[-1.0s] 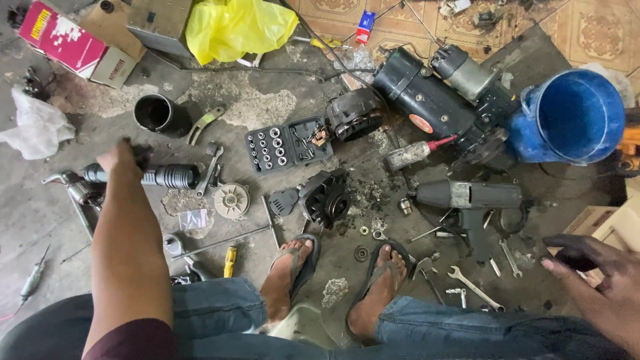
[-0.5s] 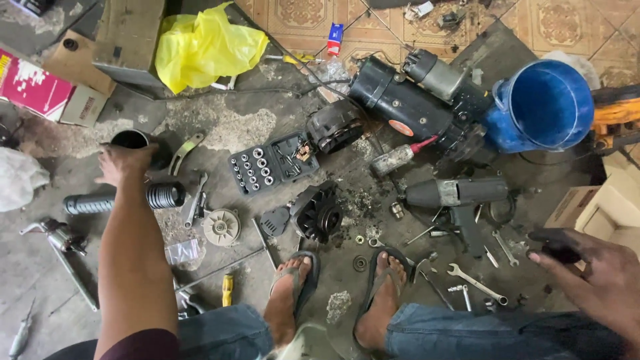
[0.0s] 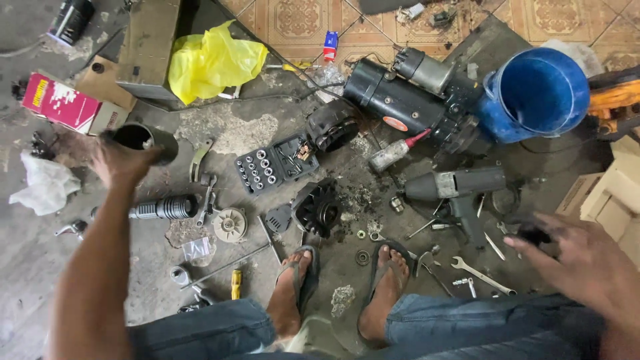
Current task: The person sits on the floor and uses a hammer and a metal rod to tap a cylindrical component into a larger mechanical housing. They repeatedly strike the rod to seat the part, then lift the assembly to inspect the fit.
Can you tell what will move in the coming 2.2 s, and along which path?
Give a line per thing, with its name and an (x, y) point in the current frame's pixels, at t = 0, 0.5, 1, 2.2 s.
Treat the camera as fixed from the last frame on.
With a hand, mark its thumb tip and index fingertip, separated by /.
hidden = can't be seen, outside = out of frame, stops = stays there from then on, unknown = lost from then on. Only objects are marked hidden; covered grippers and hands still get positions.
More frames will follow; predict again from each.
dark hollow metal cylinder: (145, 144) (214, 121) (351, 165) (351, 181)
small black round part: (533, 235) (521, 234) (509, 231) (507, 232)
left hand: (166, 151)/(116, 138) (231, 147)/(193, 95) (352, 189)/(340, 141) (324, 230)/(326, 180)
right hand: (514, 247)/(532, 237) (504, 246)/(522, 225) (491, 243)/(503, 226) (492, 245)/(507, 232)

